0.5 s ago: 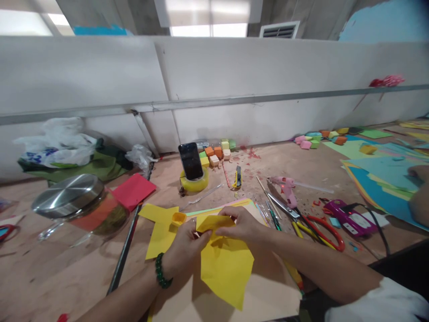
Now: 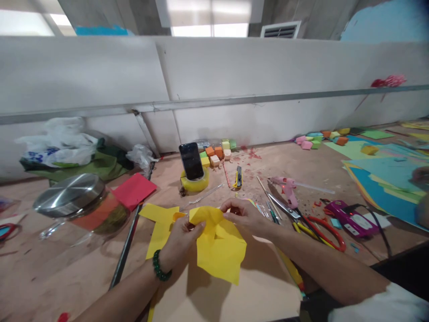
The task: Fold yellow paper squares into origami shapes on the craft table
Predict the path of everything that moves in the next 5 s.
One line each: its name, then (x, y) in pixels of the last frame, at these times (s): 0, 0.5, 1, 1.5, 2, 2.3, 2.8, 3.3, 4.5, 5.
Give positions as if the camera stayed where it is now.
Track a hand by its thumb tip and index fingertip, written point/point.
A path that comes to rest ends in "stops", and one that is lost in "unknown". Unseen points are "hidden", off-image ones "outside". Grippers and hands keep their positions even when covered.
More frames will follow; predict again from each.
creased yellow paper square: (219, 243) (220, 262) (231, 256) (225, 254) (230, 269) (230, 271) (233, 272) (227, 266) (227, 267) (224, 263)
left hand: (211, 223)/(211, 225) (211, 226)/(210, 232) (213, 242)/(212, 241) (208, 231)/(216, 232) (213, 238)/(214, 250) (212, 239)/(213, 247) (215, 230)/(214, 248) (218, 240)/(220, 247) (216, 241)/(221, 241) (211, 224)/(224, 213)
right hand: (221, 216)/(221, 215) (224, 229)/(218, 226) (225, 230)/(222, 231) (223, 229)/(224, 236) (220, 237)/(220, 241) (218, 243)/(218, 235) (226, 239)/(226, 240) (222, 235)/(220, 235) (217, 231)/(217, 232) (226, 232)/(212, 229)

